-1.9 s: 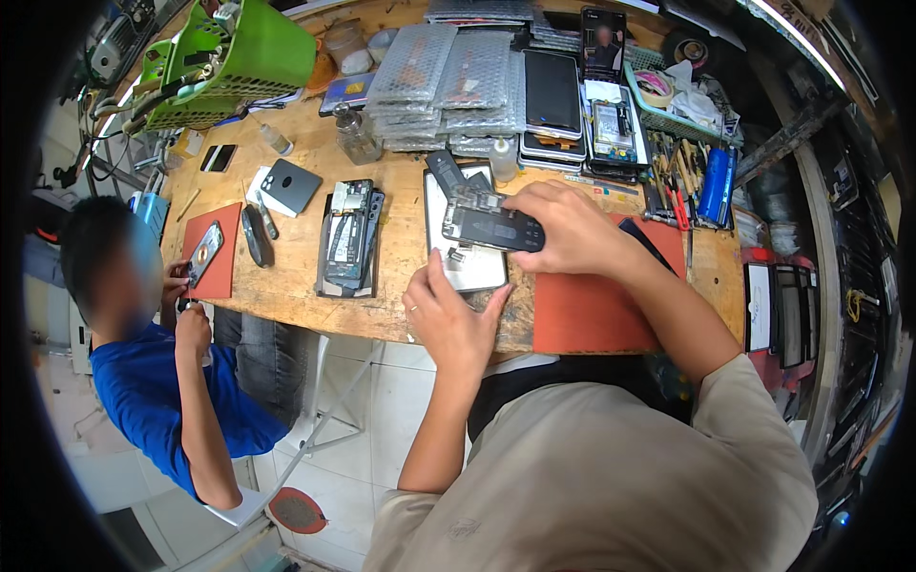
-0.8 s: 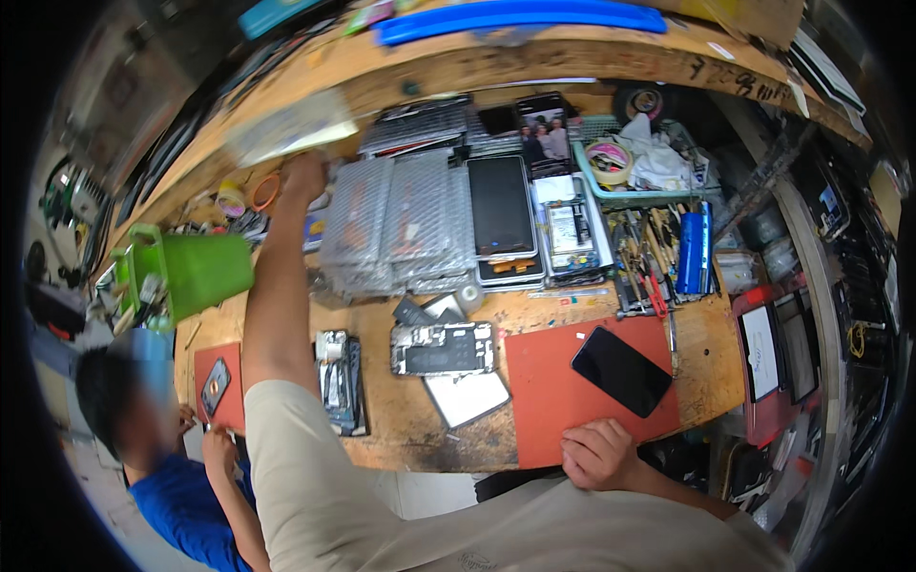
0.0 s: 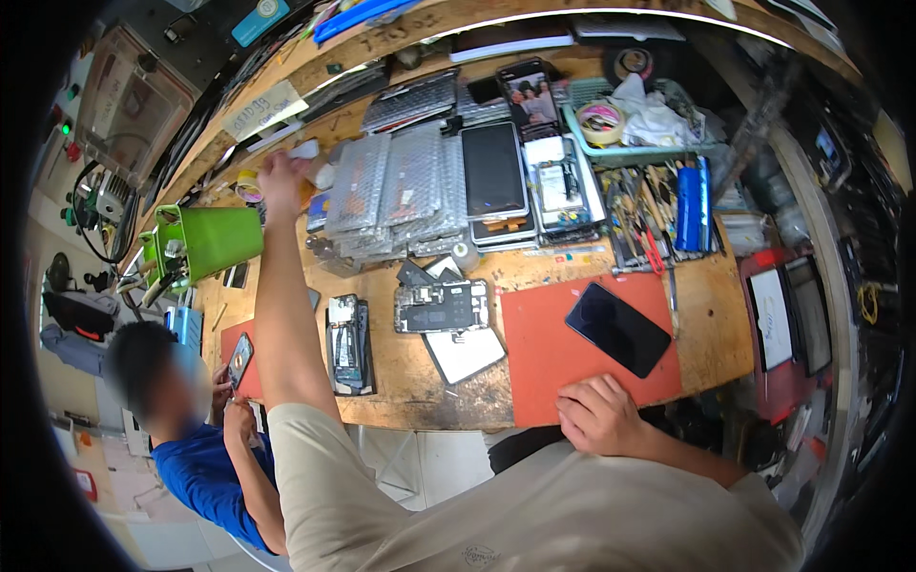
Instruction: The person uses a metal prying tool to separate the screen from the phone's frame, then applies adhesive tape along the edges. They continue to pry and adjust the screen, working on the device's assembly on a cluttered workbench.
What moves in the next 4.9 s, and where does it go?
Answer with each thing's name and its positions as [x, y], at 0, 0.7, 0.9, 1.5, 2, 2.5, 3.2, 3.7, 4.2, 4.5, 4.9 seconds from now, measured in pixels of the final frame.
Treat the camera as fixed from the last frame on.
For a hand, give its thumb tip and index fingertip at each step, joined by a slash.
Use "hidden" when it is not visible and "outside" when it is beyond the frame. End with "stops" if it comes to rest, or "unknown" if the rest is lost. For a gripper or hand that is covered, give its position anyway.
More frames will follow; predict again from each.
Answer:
white box tray with black rim: [461, 346] [461, 346] [461, 346] [461, 346] [453, 339] [455, 307] stops
white glue tube: [302, 152] hidden hidden hidden hidden [460, 433] [516, 386] [525, 366] [513, 365] stops
small translucent glue cap: hidden hidden hidden hidden hidden hidden [487, 394] [479, 381] [469, 381] [471, 379] [480, 380]
flat black GX box: [773, 316] [775, 299] [716, 266] [447, 415] [429, 415] [458, 369] [449, 376] stops
left hand: [280, 153]/[283, 152] [406, 347]/[421, 362] [397, 392]/[407, 395] [444, 450]/[426, 417] [417, 447]/[405, 419] [463, 407]/[441, 383] [496, 396]/[487, 386] [470, 388]/[470, 384] [460, 391]/[458, 379] [462, 392]/[459, 378] [472, 392]/[470, 380]
right hand: [566, 415]/[561, 404] [774, 339]/[779, 337] [744, 335]/[750, 324] [485, 384]/[485, 379] [508, 338]/[500, 336] [515, 290]/[508, 284] [512, 392]/[511, 382] [526, 375]/[516, 363] [520, 366]/[516, 361] stops

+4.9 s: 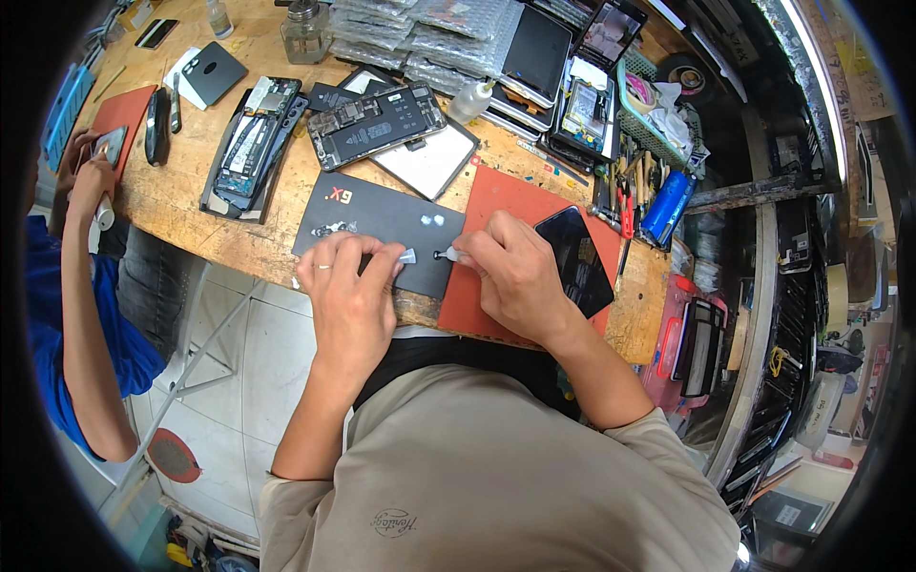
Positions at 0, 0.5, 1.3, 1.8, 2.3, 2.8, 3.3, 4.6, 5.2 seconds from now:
white glue tube: [457, 255] [478, 251] [405, 187] hidden hidden hidden hidden hidden hidden
left hand: [388, 268]/[396, 251] [406, 272]/[410, 252] [401, 191]/[403, 179] outside outside outside outside outside outside
right hand: [472, 256]/[468, 253] [479, 249]/[465, 248] [487, 233]/[479, 204] [500, 329]/[500, 317] [490, 339]/[489, 324] stops

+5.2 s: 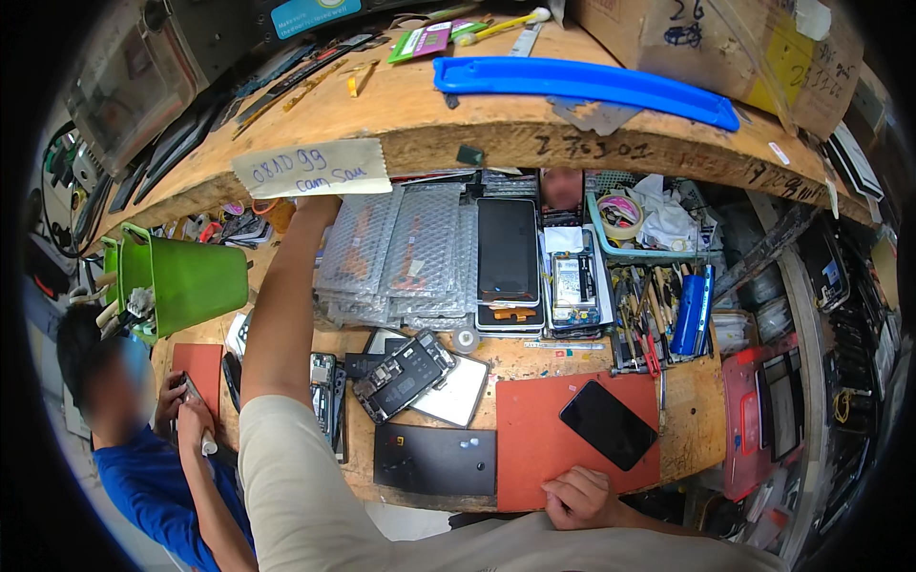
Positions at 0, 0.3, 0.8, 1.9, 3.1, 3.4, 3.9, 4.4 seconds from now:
black phone screen: [608, 425] [608, 425] [608, 425] [608, 425] [591, 423] [592, 422] [586, 419] [625, 418]
left hand: [329, 191]/[330, 183] [335, 199]/[331, 193] [336, 196]/[333, 190] [325, 160]/[328, 152] [389, 456]/[388, 457] [376, 437]/[372, 440] [398, 437]/[391, 438] [510, 536]/[509, 520]
right hand: [556, 493]/[548, 487] [556, 493]/[549, 487] [557, 493]/[549, 487] [558, 488]/[551, 483] [599, 461]/[616, 412] [600, 458]/[619, 411] [595, 456]/[610, 413] [664, 433]/[606, 428]

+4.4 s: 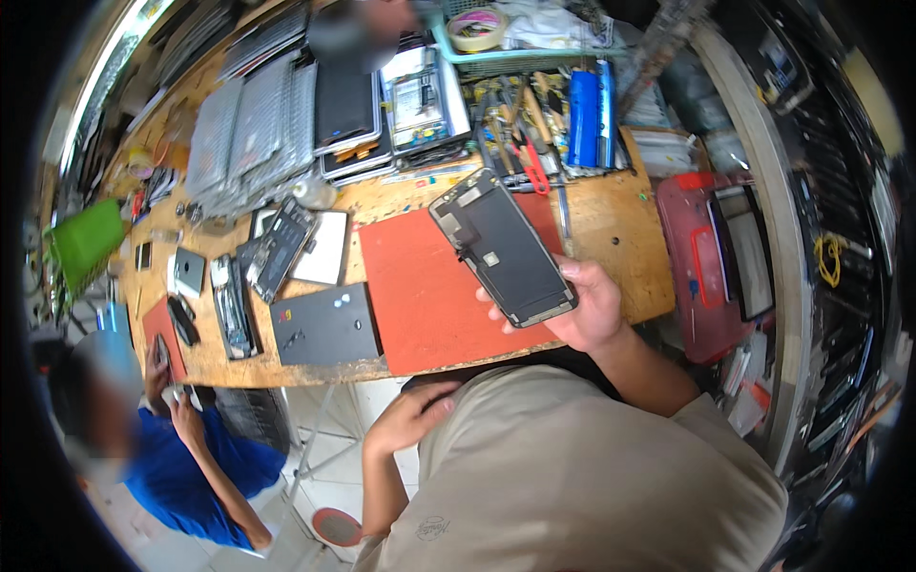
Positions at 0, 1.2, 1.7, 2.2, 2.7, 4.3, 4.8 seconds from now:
black phone screen: [502, 249] [451, 301] [500, 262] [479, 289] [491, 316] [380, 394] [372, 390]
flat metal prying tool: [437, 170] [415, 189] [565, 210] [539, 246] [543, 270] [382, 273] [381, 275]
left hand: [447, 408]/[448, 388] [450, 307]/[426, 308] [542, 294]/[482, 213] [515, 310]/[490, 253] [525, 334]/[502, 310] [421, 395]/[366, 367] [412, 395]/[371, 365]
right hand: [564, 268]/[491, 265] [451, 197]/[442, 174] [534, 230]/[528, 223] [518, 270]/[505, 263] [530, 307]/[513, 303] [373, 292]/[374, 282] [376, 297]/[375, 280]

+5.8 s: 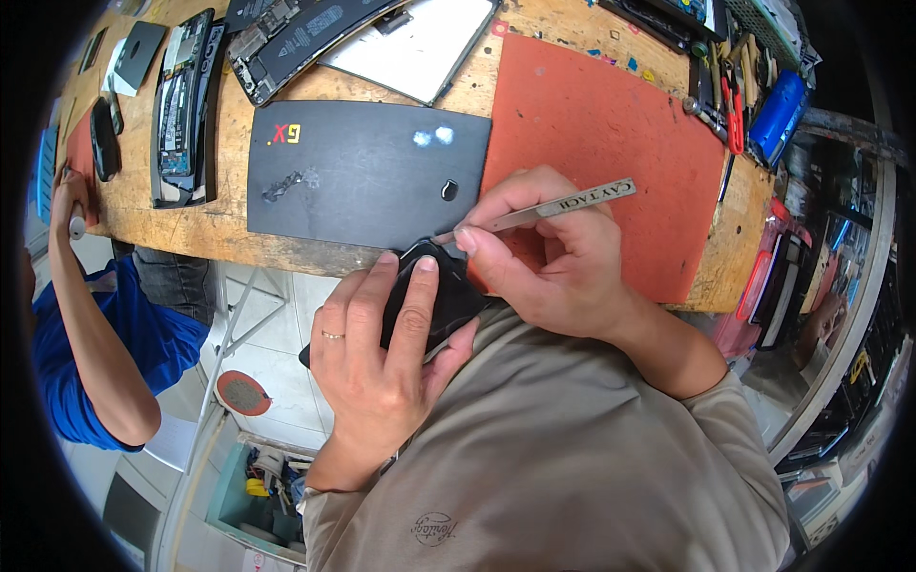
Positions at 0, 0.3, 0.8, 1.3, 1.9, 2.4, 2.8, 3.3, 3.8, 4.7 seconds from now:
flat metal prying tool: [534, 213] [536, 218] [533, 220] [533, 224] [535, 243] [558, 157] [536, 141] [538, 216] [534, 214] [552, 146]
left hand: [458, 324]/[428, 261] [460, 321]/[428, 261] [462, 319]/[428, 261] [463, 316]/[426, 261] [464, 317]/[425, 262] [456, 316]/[422, 257] [457, 310]/[414, 255] [454, 304]/[412, 252] stops
right hand: [464, 243]/[470, 218] [467, 247]/[472, 226] [463, 244]/[465, 230] [467, 249]/[472, 234] [476, 260]/[482, 246] [488, 192]/[493, 173] [472, 179]/[477, 159] [473, 243]/[475, 229] [468, 241]/[469, 227] [484, 168]/[485, 156]

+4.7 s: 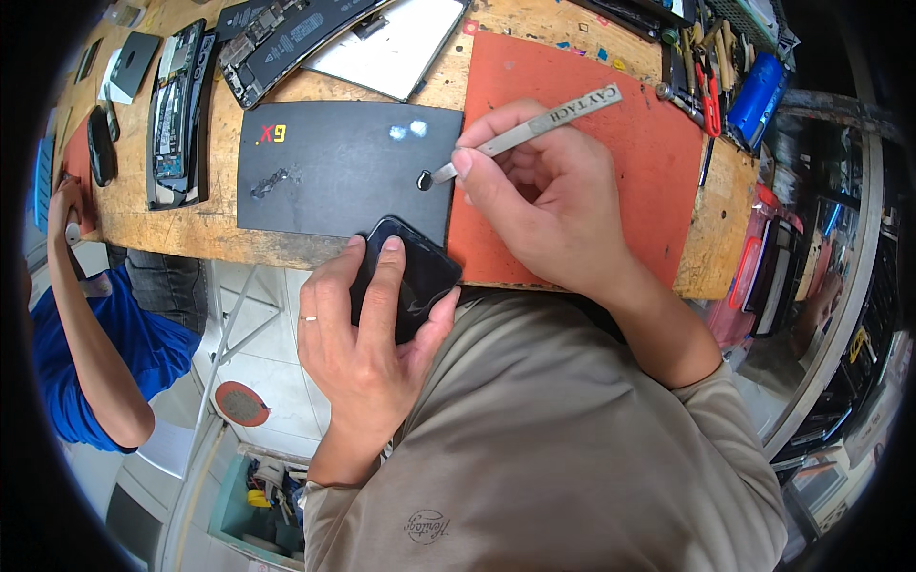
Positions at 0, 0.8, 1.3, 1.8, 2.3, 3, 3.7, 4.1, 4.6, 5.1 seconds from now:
flat metal prying tool: [524, 134] [523, 210] [520, 209] [504, 194] [523, 142] [549, 246] [544, 243] [536, 235] [517, 154] [550, 314]
right hand: [459, 159]/[459, 148] [465, 234]/[466, 228] [469, 236]/[470, 228] [449, 226]/[453, 217] [456, 165]/[455, 162] [490, 260]/[489, 258] [480, 256]/[482, 252] [473, 252]/[474, 242] [459, 172]/[452, 167] [497, 307]/[503, 293]

